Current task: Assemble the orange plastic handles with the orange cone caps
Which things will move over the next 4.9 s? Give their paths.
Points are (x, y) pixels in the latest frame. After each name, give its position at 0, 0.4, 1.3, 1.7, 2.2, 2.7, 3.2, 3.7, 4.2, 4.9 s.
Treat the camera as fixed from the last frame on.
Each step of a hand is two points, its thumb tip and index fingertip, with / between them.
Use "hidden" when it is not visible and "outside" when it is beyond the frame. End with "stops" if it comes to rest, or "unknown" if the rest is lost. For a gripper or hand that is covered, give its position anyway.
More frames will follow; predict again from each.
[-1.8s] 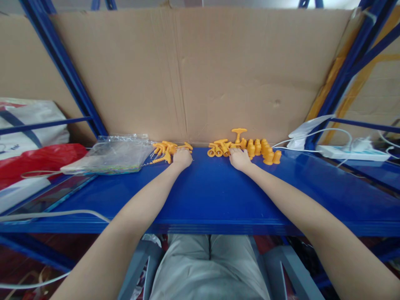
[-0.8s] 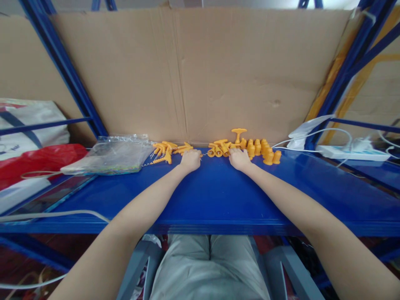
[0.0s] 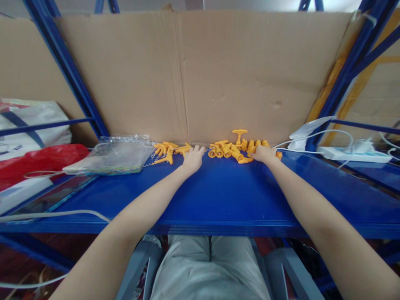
orange cone cap: hidden hidden hidden (243, 148) (235, 152) (229, 154) stops
left hand: (201, 153)/(203, 152) (208, 159)/(208, 159) (209, 160)/(210, 160) (210, 158)/(210, 157) (209, 158)/(208, 157) (208, 156)/(208, 155) (213, 156)/(215, 155) stops
right hand: (251, 152)/(255, 149) (250, 149)/(254, 149) (254, 152)/(258, 151) (244, 150)/(242, 144) (233, 155)/(229, 150) (227, 157)/(223, 151) (227, 157)/(221, 152) (229, 152)/(231, 150) (228, 155)/(230, 152) (228, 149)/(229, 156)

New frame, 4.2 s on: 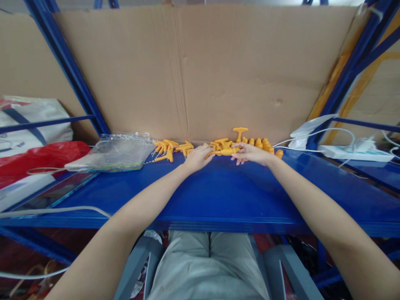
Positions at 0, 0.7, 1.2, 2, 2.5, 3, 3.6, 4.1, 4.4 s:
right hand: (228, 153)/(230, 150) (229, 147)/(229, 154) (230, 142)/(232, 157) (230, 145)/(233, 157) (229, 156)/(233, 152) (227, 150)/(234, 156) (227, 147)/(234, 156) (228, 145)/(231, 157) (227, 151)/(228, 154)

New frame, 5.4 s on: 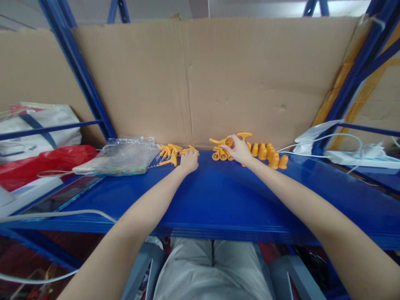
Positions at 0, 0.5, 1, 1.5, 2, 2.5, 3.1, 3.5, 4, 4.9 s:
orange cone cap: (229, 142) (219, 149) (210, 155) (210, 155) (210, 155) (210, 155) (210, 155) (210, 155) hidden hidden
orange T-handle corkscrew: hidden hidden (194, 160) (195, 160) (209, 165) (213, 165) (216, 168) (217, 168) (218, 163) (215, 158)
orange cone cap: (274, 161) (274, 161) (274, 161) (273, 165) (264, 164) (259, 166) (242, 165) (241, 164) (235, 160) (233, 157)
left hand: (194, 158)/(198, 155) (191, 160)/(194, 160) (191, 159)/(194, 158) (191, 160)/(196, 158) (210, 150)/(210, 153) (214, 162)/(209, 167) (212, 169)/(212, 169) (214, 169)/(214, 170) (217, 165)/(218, 164) (216, 160)/(215, 159)
right hand: (221, 145)/(224, 140) (211, 153)/(209, 151) (218, 155)/(217, 150) (264, 151)/(263, 149) (260, 163)/(258, 159) (253, 167)/(258, 169) (244, 166)/(241, 165) (244, 166)/(240, 163) (236, 162)/(230, 158) (235, 161)/(233, 153)

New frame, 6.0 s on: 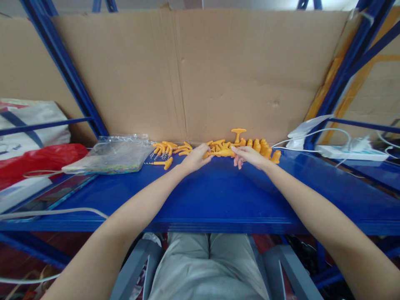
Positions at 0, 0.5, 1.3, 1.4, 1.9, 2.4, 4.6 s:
orange T-handle corkscrew: (211, 154) (211, 153) (212, 153) (211, 153) (211, 153) (219, 135) hidden
orange cone cap: (226, 152) (226, 152) (226, 151) (226, 151) (225, 151) (235, 137) hidden
orange T-handle corkscrew: hidden hidden hidden hidden hidden (191, 157) (207, 161)
left hand: (212, 155)/(209, 154) (212, 155)/(209, 153) (212, 154)/(210, 153) (212, 154)/(209, 153) (214, 155)/(212, 152) (188, 159)/(194, 153) (206, 161)/(206, 158)
right hand: (227, 146)/(233, 157) (227, 147)/(233, 155) (227, 146)/(230, 155) (226, 153)/(229, 151) (227, 145)/(228, 152) (229, 137)/(236, 136) (262, 161)/(263, 159)

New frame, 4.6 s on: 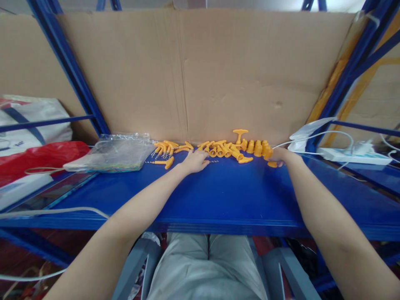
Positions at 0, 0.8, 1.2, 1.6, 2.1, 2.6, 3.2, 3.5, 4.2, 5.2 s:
orange T-handle corkscrew: (208, 162) (209, 158) (210, 157) (212, 156) (214, 156) (213, 155) (212, 155) stops
orange cone cap: (273, 163) (237, 157) (237, 154) (235, 154) (232, 155) (231, 154) (229, 153) stops
left hand: (207, 161)/(207, 159) (206, 160)/(207, 158) (206, 159)/(207, 158) (208, 159)/(209, 157) (210, 157)/(211, 154) (209, 158)/(211, 154) (208, 157)/(210, 153) (211, 155)/(210, 152) stops
right hand: (264, 163)/(265, 161) (240, 161)/(234, 158) (240, 159)/(236, 155) (239, 159)/(235, 155) (232, 158)/(228, 155) (231, 157)/(226, 153) (230, 154)/(232, 154) (230, 145)/(233, 154) (230, 143)/(233, 159) (228, 154)/(228, 153)

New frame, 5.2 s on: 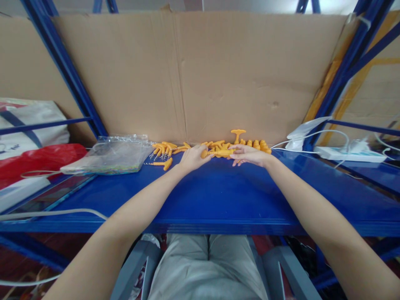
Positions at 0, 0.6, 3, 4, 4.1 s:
left hand: (211, 154)/(207, 151) (211, 155)/(207, 151) (213, 168)/(209, 169) (214, 169)/(209, 169) (216, 168)/(210, 170)
right hand: (227, 154)/(227, 153) (228, 147)/(229, 155) (238, 151)/(238, 148) (255, 148)/(252, 142) (256, 152)/(254, 146)

